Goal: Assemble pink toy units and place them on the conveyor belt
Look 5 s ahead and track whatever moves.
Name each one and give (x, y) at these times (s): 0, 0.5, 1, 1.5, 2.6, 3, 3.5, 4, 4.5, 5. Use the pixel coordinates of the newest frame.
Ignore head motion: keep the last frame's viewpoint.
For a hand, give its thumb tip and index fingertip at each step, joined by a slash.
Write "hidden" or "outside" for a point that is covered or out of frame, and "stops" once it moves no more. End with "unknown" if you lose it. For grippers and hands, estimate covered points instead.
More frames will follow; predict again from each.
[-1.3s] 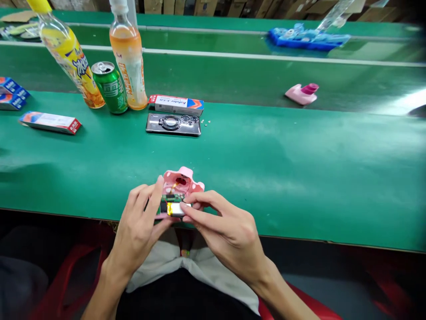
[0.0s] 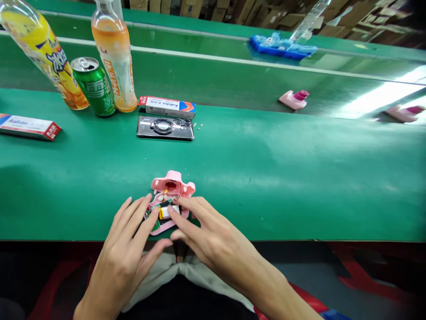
pink toy camera: (168, 204) (171, 204) (172, 209) (149, 227) (162, 222) (157, 206) (153, 199) (149, 198) (133, 185) (136, 184)
left hand: (161, 231)/(162, 210) (157, 228)/(165, 216) (155, 232)/(164, 218) (115, 241)/(125, 214) (134, 200)/(156, 201) (156, 218)/(140, 186) (160, 213)/(135, 177) (140, 203)/(135, 177) (111, 186)/(131, 174) (114, 183)/(119, 173)
right hand: (179, 224)/(166, 211) (183, 229)/(178, 221) (151, 186)/(182, 183) (167, 223)/(153, 208) (166, 213)/(161, 195) (159, 179)/(183, 188) (152, 180)/(182, 191) (132, 176)/(167, 188) (142, 193)/(143, 180) (148, 190)/(142, 178)

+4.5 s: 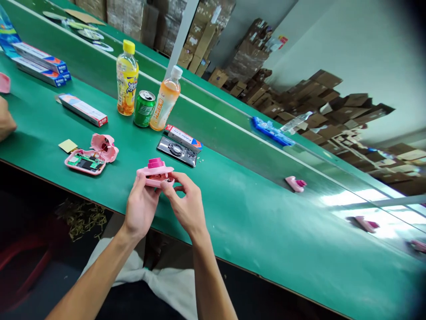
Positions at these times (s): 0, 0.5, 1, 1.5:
pink toy camera: (156, 174) (157, 174) (160, 178) (168, 187)
left hand: (144, 169)/(157, 167) (146, 168)/(147, 164) (153, 168)/(147, 165) (159, 176)/(158, 172)
right hand: (161, 180)/(160, 175) (165, 180)/(159, 174) (168, 185)/(163, 178) (188, 189)/(182, 191)

